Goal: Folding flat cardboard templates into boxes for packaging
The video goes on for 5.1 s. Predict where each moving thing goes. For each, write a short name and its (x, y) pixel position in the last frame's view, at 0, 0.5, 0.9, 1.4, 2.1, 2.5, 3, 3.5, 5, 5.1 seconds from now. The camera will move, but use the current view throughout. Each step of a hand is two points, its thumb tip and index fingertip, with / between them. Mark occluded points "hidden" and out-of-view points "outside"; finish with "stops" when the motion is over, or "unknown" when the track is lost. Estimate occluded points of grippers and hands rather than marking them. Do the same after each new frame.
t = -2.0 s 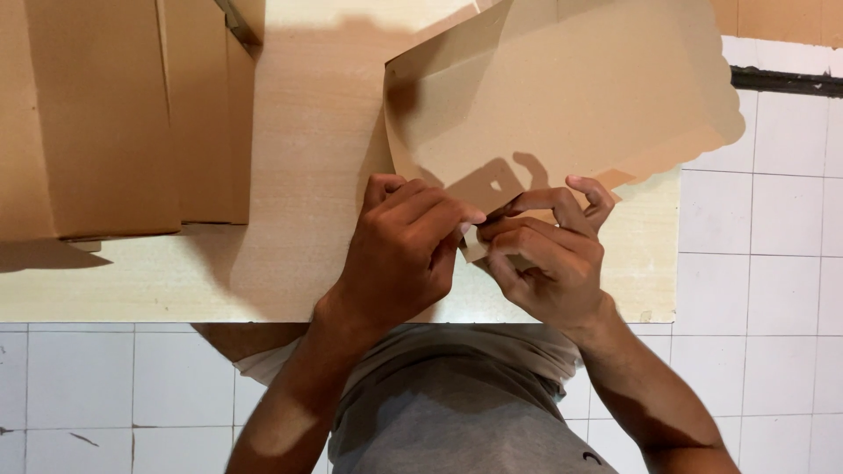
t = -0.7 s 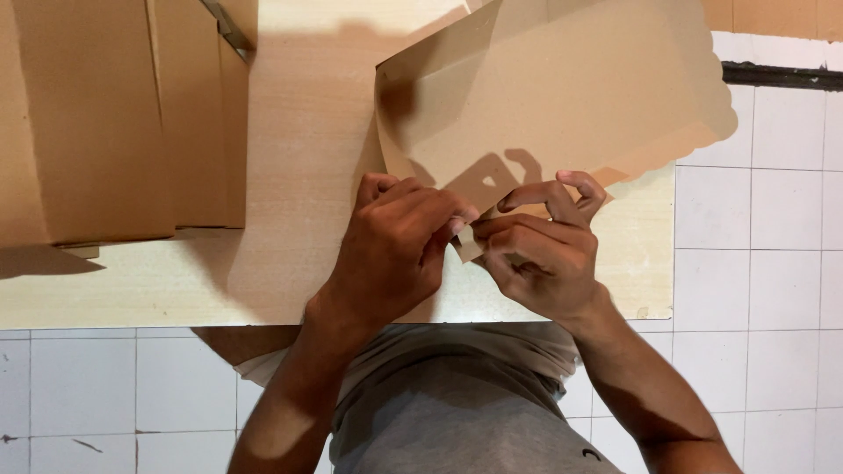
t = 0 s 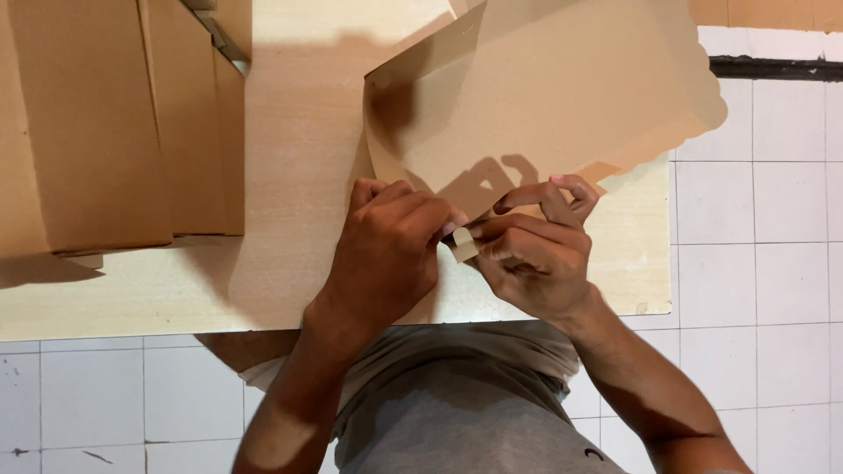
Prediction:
left hand: (448, 223)/(449, 230) (439, 216)/(450, 227) (434, 217)/(451, 226) (434, 217)/(451, 229) (428, 223)/(445, 235) (425, 222)/(446, 226) (430, 228)/(442, 225) (443, 232)/(460, 199) (452, 221)/(462, 204) (448, 238)/(452, 202)
right hand: (477, 228)/(491, 265) (473, 228)/(486, 258) (477, 226)/(491, 256) (476, 227)/(491, 255) (471, 223)/(487, 255) (468, 225)/(483, 260) (460, 229)/(482, 268) (447, 241)/(463, 266) (467, 247)/(457, 242) (464, 240)/(460, 246)

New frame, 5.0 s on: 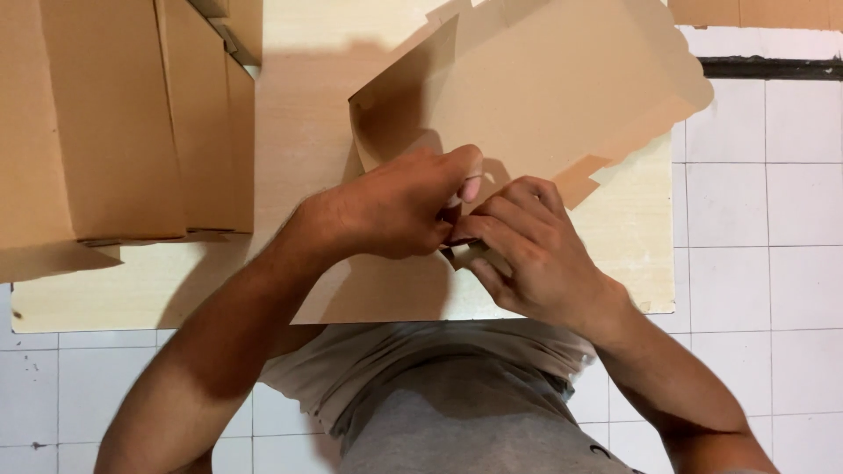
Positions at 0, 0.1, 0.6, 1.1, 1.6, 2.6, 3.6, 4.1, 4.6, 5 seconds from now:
brown cardboard box template with scalloped lid: (518, 108) (519, 108) (525, 105) (520, 104) (525, 100) (492, 103) (507, 80) (501, 89) (490, 111) (485, 109)
left hand: (453, 217)/(463, 200) (449, 234)/(453, 198) (461, 246)/(468, 190) (447, 228)/(455, 201) (433, 262)/(435, 231) (431, 240)/(431, 224) (439, 204)/(436, 198) (438, 194)/(437, 207) (434, 202)/(424, 220) (441, 209)/(452, 210)
right hand: (467, 242)/(457, 237) (464, 235)/(461, 241) (488, 229)/(455, 253) (436, 234)/(458, 258) (484, 219)/(466, 245) (584, 230)/(568, 163) (486, 170)/(488, 185) (473, 263)/(473, 262) (498, 229)/(538, 196) (511, 211)/(637, 82)

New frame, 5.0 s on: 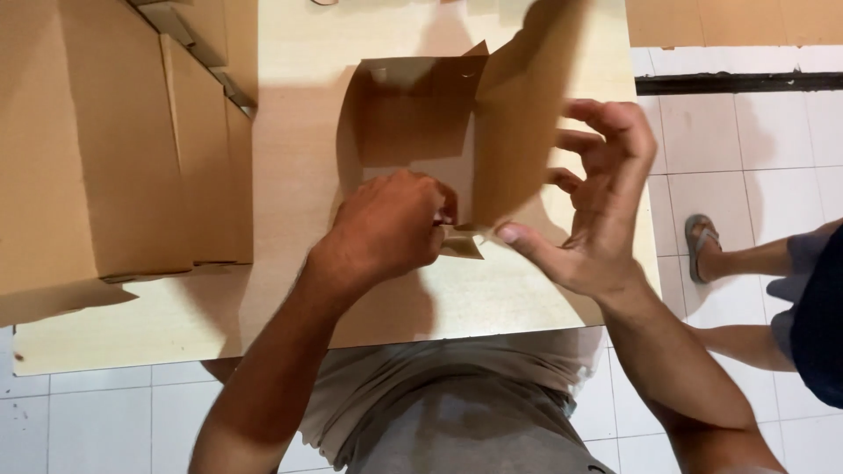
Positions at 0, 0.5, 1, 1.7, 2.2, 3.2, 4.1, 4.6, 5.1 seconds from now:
brown cardboard box template with scalloped lid: (468, 138) (442, 125) (475, 119) (471, 119) (466, 123) (454, 133) (454, 138) (452, 140) (451, 146)
left hand: (434, 232)/(444, 232) (470, 208)/(474, 186) (474, 200)/(477, 198) (469, 190)/(473, 186) (481, 201)/(489, 206) (477, 209)/(490, 211) (478, 221)/(485, 227) (477, 219)/(486, 221) (472, 224)/(462, 227)
right hand: (498, 229)/(598, 111) (472, 223)/(533, 121) (489, 233)/(514, 205) (489, 230)/(495, 246) (508, 222)/(514, 250) (500, 226)/(514, 248) (502, 230)/(502, 249) (511, 222)/(511, 249) (502, 228)/(531, 259)

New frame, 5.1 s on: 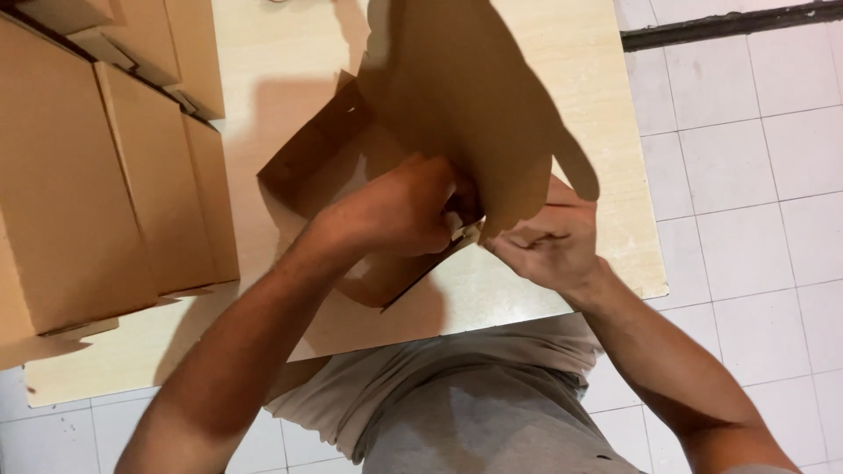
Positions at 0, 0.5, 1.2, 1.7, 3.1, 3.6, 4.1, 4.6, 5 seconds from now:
brown cardboard box template with scalloped lid: (421, 138) (430, 146) (432, 155) (432, 155) (455, 134) (460, 136) (482, 141) (516, 184) (477, 219)
left hand: (454, 217)/(444, 221) (464, 226)/(463, 221) (479, 263)/(473, 235) (457, 239)/(466, 245) (412, 211)/(434, 217) (406, 221)/(439, 219) (429, 223)/(437, 236) (434, 271)/(439, 264) (379, 284)/(383, 259)
right hand: (483, 220)/(516, 249) (488, 223)/(523, 246) (512, 225)/(529, 259) (497, 221)/(535, 259) (490, 208)/(503, 215) (497, 205)/(508, 214) (504, 191)/(513, 199) (567, 174)/(574, 161) (593, 181)/(582, 194)

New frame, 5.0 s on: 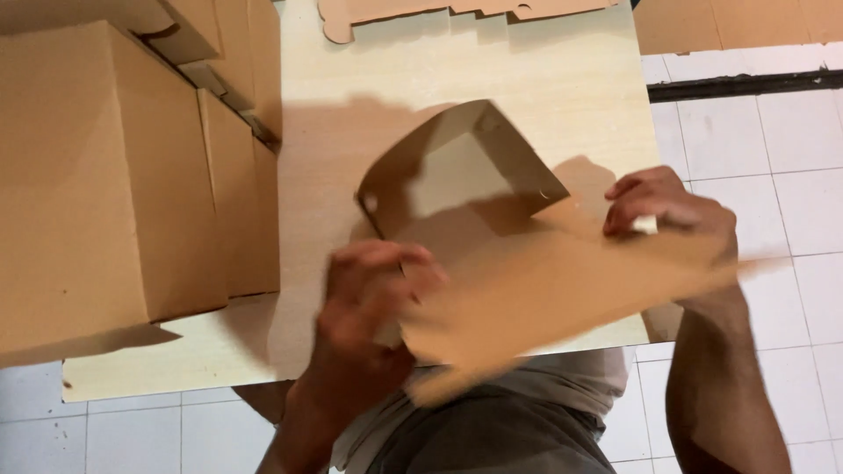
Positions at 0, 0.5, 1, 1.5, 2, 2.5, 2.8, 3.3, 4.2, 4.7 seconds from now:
brown cardboard box template with scalloped lid: (520, 250) (499, 211) (498, 209) (522, 194) (471, 177) (525, 184) (508, 180) (485, 173) (532, 177) (524, 187)
left hand: (432, 303)/(437, 281) (482, 351)/(385, 253) (453, 302)/(416, 259) (472, 282)/(481, 292) (425, 249)/(418, 247) (438, 257)/(453, 264) (446, 255)/(409, 244) (352, 209)/(377, 170) (431, 200)/(479, 151) (456, 169)/(477, 143)
right hand: (628, 223)/(614, 234) (457, 348)/(452, 302) (504, 287)/(494, 289) (505, 282)/(501, 279) (503, 291)/(492, 293) (507, 276)/(529, 274) (488, 250)/(478, 252) (485, 268)/(463, 260) (498, 289)/(476, 259) (503, 289)/(517, 253)

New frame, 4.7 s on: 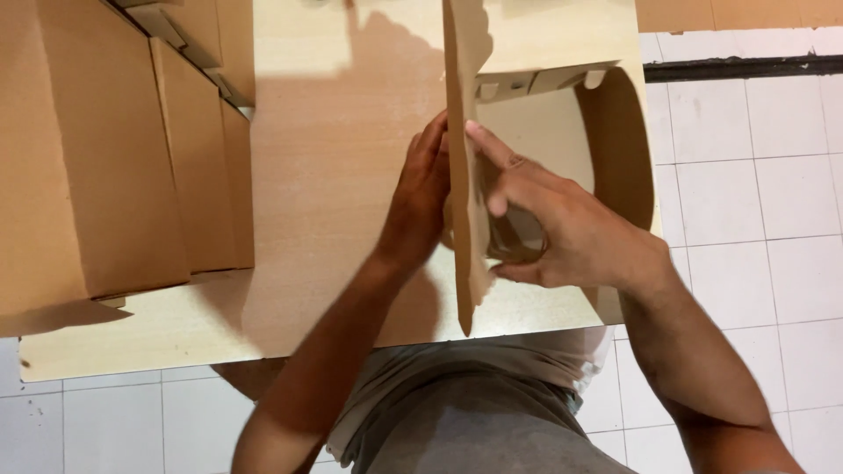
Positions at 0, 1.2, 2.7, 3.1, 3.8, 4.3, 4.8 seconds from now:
brown cardboard box template with scalloped lid: (514, 158) (600, 153) (524, 182) (532, 163) (518, 170) (493, 136) (487, 114)
left hand: (442, 137)/(466, 110) (575, 240)/(546, 193) (565, 329)/(541, 342) (563, 270)/(562, 260) (582, 261)/(603, 240) (508, 212)/(519, 204) (549, 215)/(529, 200)
right hand: (489, 265)/(505, 227) (414, 100)/(499, 91) (483, 172)/(498, 168) (489, 159)/(535, 194) (610, 226)/(601, 212) (562, 206)/(570, 199) (559, 188)/(560, 200)

